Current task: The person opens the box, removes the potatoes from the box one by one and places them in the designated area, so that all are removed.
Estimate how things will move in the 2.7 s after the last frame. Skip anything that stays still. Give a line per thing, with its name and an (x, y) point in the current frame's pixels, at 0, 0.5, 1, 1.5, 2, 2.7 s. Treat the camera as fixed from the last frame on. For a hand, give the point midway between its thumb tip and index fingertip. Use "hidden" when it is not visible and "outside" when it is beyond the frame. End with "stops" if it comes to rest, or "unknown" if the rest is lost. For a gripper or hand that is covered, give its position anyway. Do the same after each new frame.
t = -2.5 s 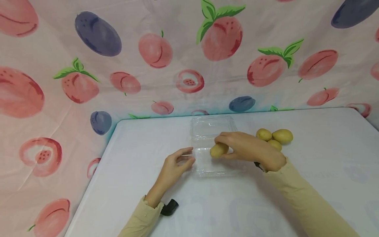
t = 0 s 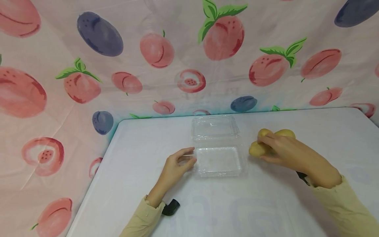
yellow potato: (258, 150) (263, 152) (264, 154) (265, 158) stops
right hand: (261, 153) (265, 155) (266, 156) stops

